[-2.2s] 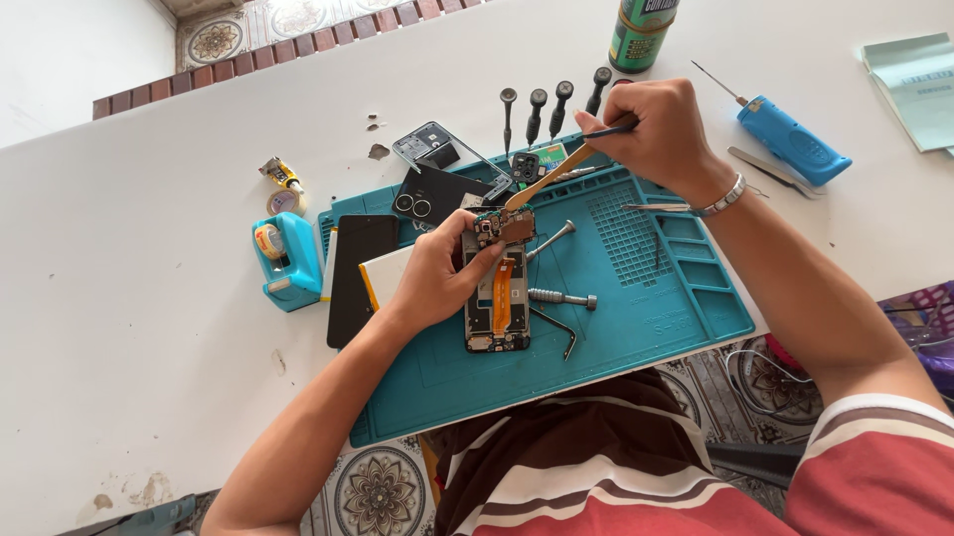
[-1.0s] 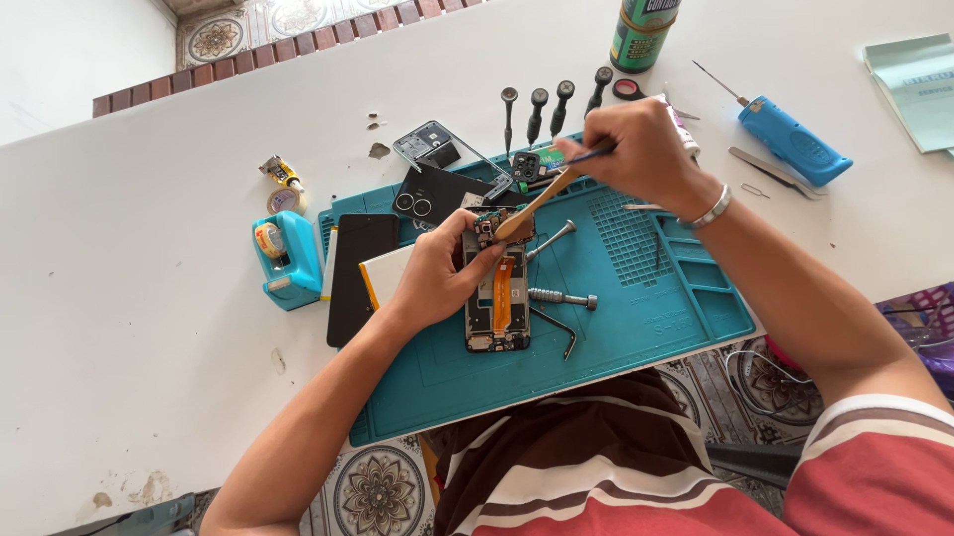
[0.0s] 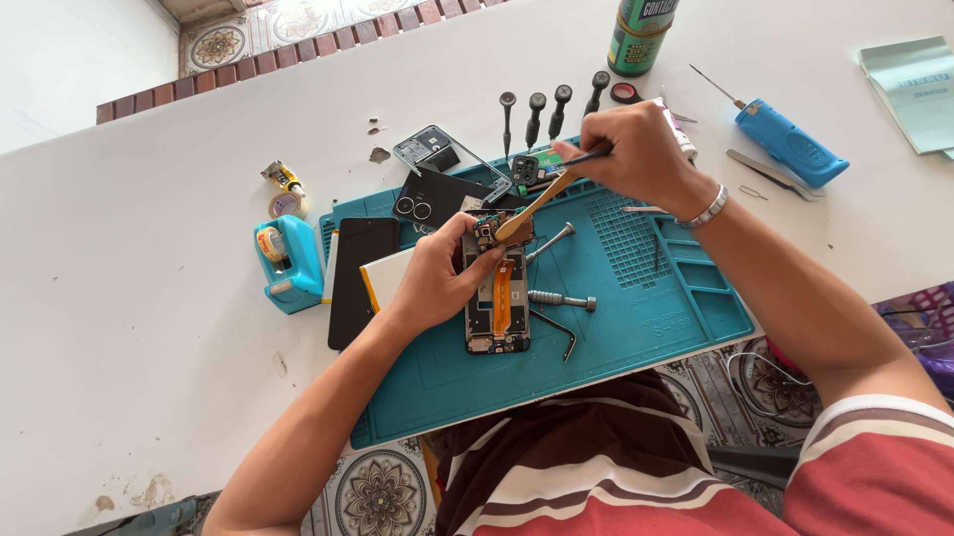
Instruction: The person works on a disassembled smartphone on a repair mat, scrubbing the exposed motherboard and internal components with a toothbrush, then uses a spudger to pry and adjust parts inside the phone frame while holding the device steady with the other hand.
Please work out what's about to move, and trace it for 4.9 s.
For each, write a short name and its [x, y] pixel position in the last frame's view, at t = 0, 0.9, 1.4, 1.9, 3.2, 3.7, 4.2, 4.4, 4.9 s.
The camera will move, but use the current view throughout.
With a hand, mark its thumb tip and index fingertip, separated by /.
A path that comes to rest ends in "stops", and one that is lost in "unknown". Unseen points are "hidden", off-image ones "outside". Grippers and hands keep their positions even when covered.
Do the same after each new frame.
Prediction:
blue spudger: [586, 156] [598, 142] [601, 138] [596, 144] [604, 137] [589, 152] [593, 146] [597, 139] [599, 139]
right hand: [559, 152]/[596, 157] [566, 139]/[599, 146] [568, 136]/[602, 143] [565, 140]/[600, 148] [571, 135]/[609, 142] [560, 151]/[597, 158] [566, 142]/[600, 151] [567, 135]/[603, 144] [566, 139]/[611, 146]

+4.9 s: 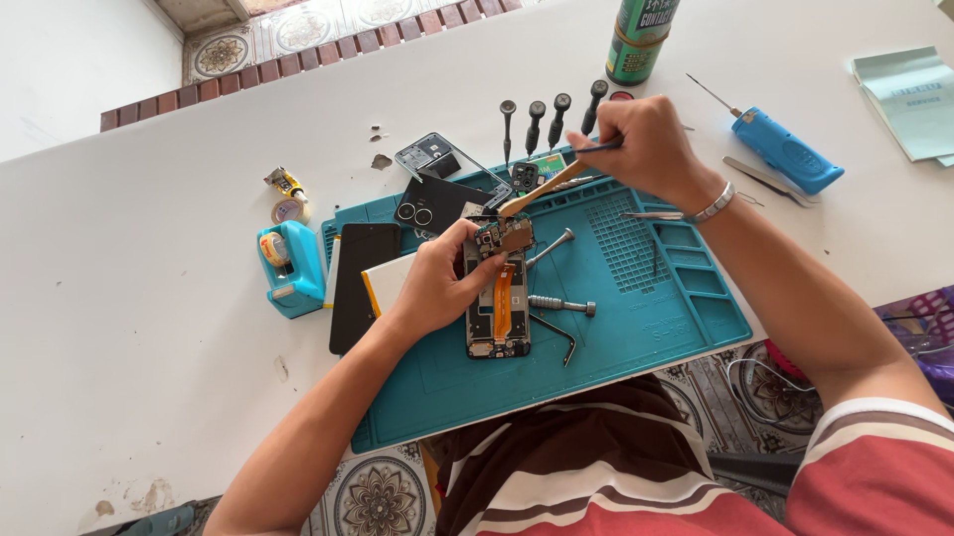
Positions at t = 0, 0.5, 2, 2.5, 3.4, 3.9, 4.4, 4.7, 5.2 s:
wooden toothbrush: [560, 179] [560, 188] [554, 198] [554, 200] [558, 186] [556, 186] [567, 175] [541, 207] [500, 229]
blue spudger: [599, 146] [600, 154] [585, 158] [584, 161] [593, 147] [592, 148] [609, 138] [583, 183] [565, 212]
right hand: [567, 146]/[611, 153] [571, 141]/[614, 157] [554, 158]/[597, 169] [554, 162]/[599, 172] [563, 146]/[608, 156] [564, 150]/[607, 158] [585, 130]/[621, 150] [545, 189]/[585, 196] [525, 237]/[554, 235]

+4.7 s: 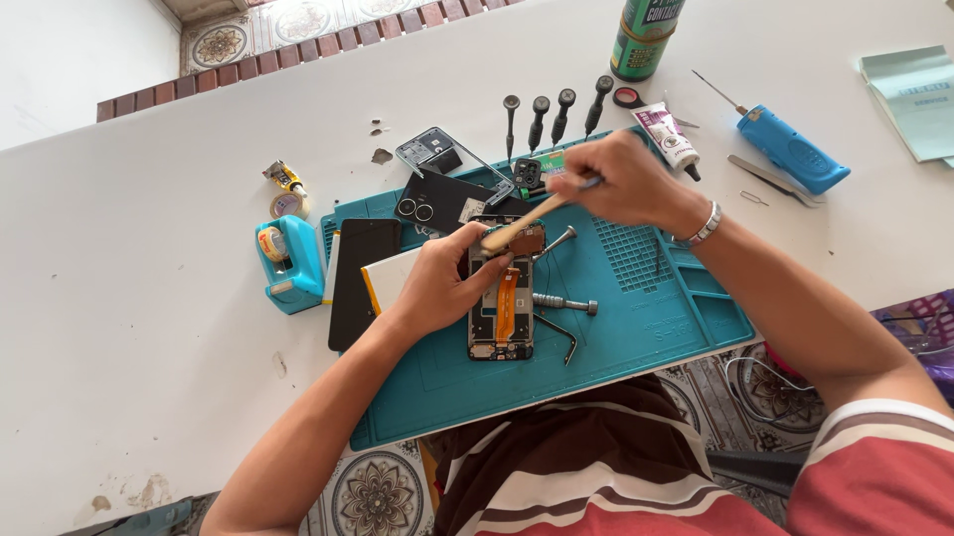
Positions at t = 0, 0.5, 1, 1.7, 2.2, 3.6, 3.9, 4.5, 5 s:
wooden toothbrush: [544, 207] [504, 228] [497, 200] [480, 257] [543, 218] [523, 233] [525, 192] [528, 221] [535, 203]
blue spudger: [586, 183] [568, 212] [564, 201] [555, 231] [605, 187] [563, 206] [579, 183] [586, 200] [590, 180]
phone motherboard: [514, 240] [516, 239] [516, 240] [504, 236] [492, 241] [482, 248] stops
left hand: [508, 262]/[501, 246] [511, 267]/[499, 236] [518, 276]/[505, 221] [511, 263]/[503, 232] [507, 265]/[501, 233] [507, 267]/[500, 243] [509, 265]/[503, 250] [509, 263]/[503, 249] [510, 262]/[505, 240]
right hand: [548, 189]/[587, 196] [528, 236]/[557, 235] [517, 222]/[558, 241] [516, 258]/[509, 245] [557, 195]/[599, 198] [545, 219]/[583, 204] [549, 192]/[583, 184] [550, 218]/[588, 203] [555, 202]/[588, 190]

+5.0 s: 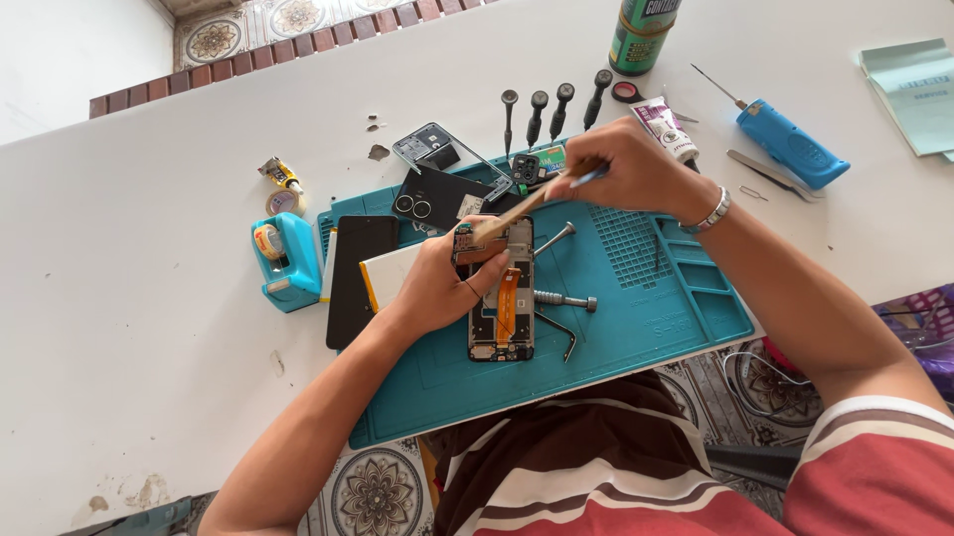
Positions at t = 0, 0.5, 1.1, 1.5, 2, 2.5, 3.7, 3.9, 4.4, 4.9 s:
wooden toothbrush: [534, 199] [540, 225] [534, 213] [534, 209] [540, 223] [536, 224] [536, 179] [525, 184] [539, 172] [539, 172]
blue spudger: [589, 176] [600, 190] [584, 184] [589, 178] [592, 185] [589, 190] [587, 168] [578, 183] [514, 336] [550, 243]
phone motherboard: [480, 243] [480, 251] [478, 254] [479, 254] [479, 252] [479, 254] [477, 251] [477, 254] [475, 259] [510, 239]
left hand: [509, 259]/[504, 237] [506, 261]/[509, 239] [512, 270]/[507, 245] [510, 269]/[504, 244] [508, 270]/[507, 244] [509, 271]/[505, 244] [505, 263]/[505, 229] [509, 263]/[510, 224] [509, 275]/[486, 230] [516, 267]/[498, 225]
right hand: [554, 199]/[587, 186] [560, 222]/[596, 201] [551, 214]/[590, 199] [551, 211]/[588, 196] [559, 219]/[595, 200] [555, 226]/[600, 198] [564, 175]/[595, 165] [541, 190]/[556, 154] [489, 315]/[448, 297] [523, 232]/[525, 214]

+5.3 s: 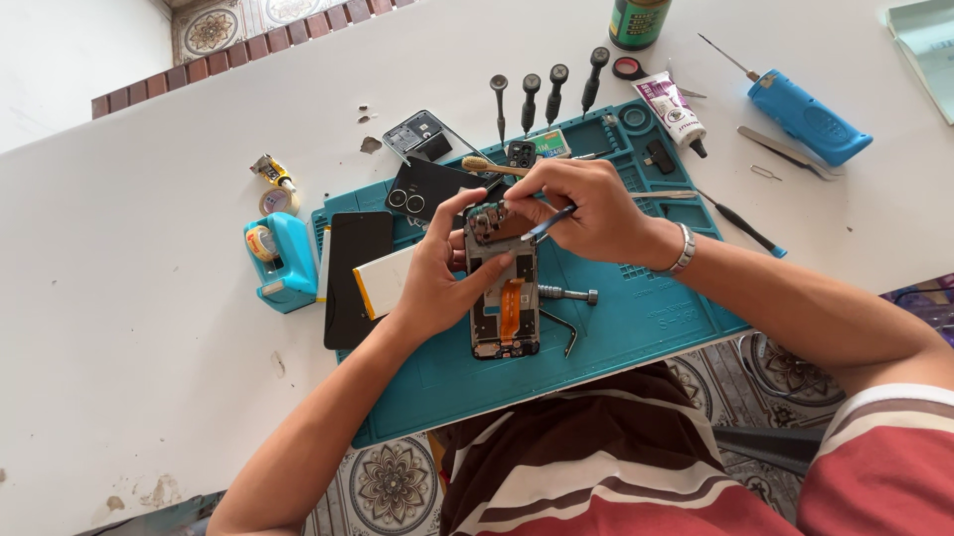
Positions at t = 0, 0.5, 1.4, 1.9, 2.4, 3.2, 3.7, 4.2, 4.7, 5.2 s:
blue spudger: [550, 222] [536, 240] [531, 257] [531, 259] [530, 244] [536, 240] [543, 229] [516, 189] [521, 208] [527, 205]
phone motherboard: [496, 223] [488, 223] [484, 224] [485, 222] [481, 224] [475, 228] [466, 229] [472, 229] [476, 233] [490, 230]
open phone frame with orange ribbon cable: [502, 283] [499, 279] [497, 276] [503, 279] [505, 274] [511, 270] [507, 271] [509, 272] [513, 275] [524, 271]
left hand: [508, 261]/[483, 194] [492, 242]/[481, 200] [491, 238]/[477, 199] [488, 234]/[479, 196] [496, 246]/[476, 203] [478, 228]/[474, 204] [472, 222]/[464, 208] [474, 224]/[480, 205] [480, 229]/[485, 203] [463, 219]/[496, 198]
right hand: [514, 208]/[513, 203] [505, 239]/[490, 203] [509, 250]/[496, 203] [512, 252]/[504, 215] [520, 244]/[506, 204] [512, 255]/[493, 188] [513, 240]/[515, 212] [519, 207]/[504, 181] [509, 237]/[505, 202] [509, 227]/[521, 225]

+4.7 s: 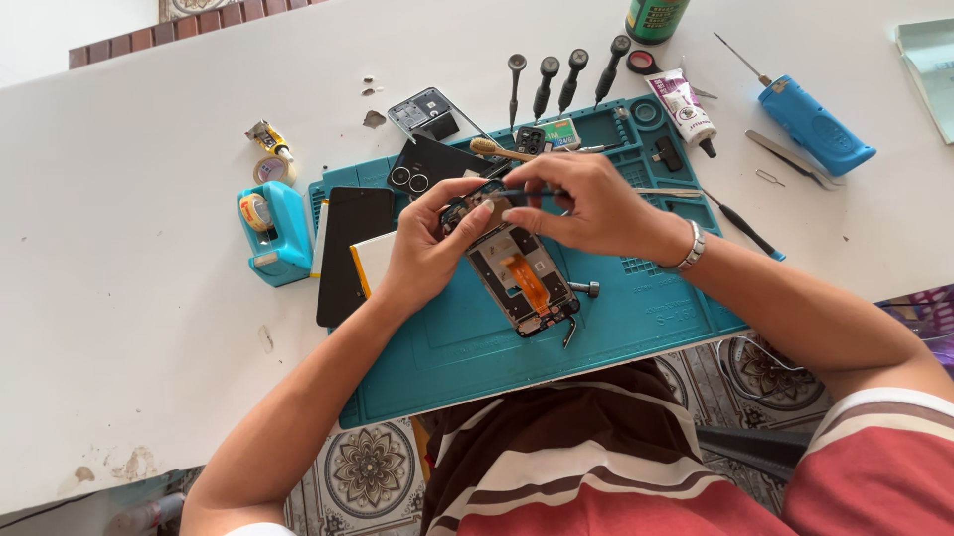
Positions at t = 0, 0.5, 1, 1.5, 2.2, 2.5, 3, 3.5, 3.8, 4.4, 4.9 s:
blue spudger: [526, 192] [532, 190] [532, 193] [561, 218] [535, 250] [533, 251] [542, 238] [546, 229] [549, 224] [551, 214] [554, 229]
phone motherboard: [479, 214] [492, 213] [498, 220] [502, 224] [502, 225] [501, 224] [497, 219] [485, 214] [484, 212] [475, 216] [474, 219]
open phone frame with orange ribbon cable: [511, 261] [522, 258] [533, 268] [532, 270] [524, 276] [523, 275] [521, 271] [512, 264] stops
left hand: [483, 210]/[489, 185] [466, 199]/[501, 181] [480, 208]/[506, 186] [461, 198]/[505, 185] [467, 201]/[511, 190] [466, 200]/[511, 190] [502, 232]/[506, 188] [499, 224]/[496, 186] [498, 221]/[497, 186] [486, 210]/[485, 192] [481, 211]/[476, 173]
right hand: [512, 221]/[511, 185] [512, 210]/[523, 210] [511, 218]/[526, 215] [525, 254]/[501, 200] [528, 254]/[509, 212] [526, 252]/[511, 213] [519, 257]/[503, 190] [516, 239]/[536, 216] [513, 230]/[543, 228] [522, 229]/[529, 214] [522, 245]/[514, 202]

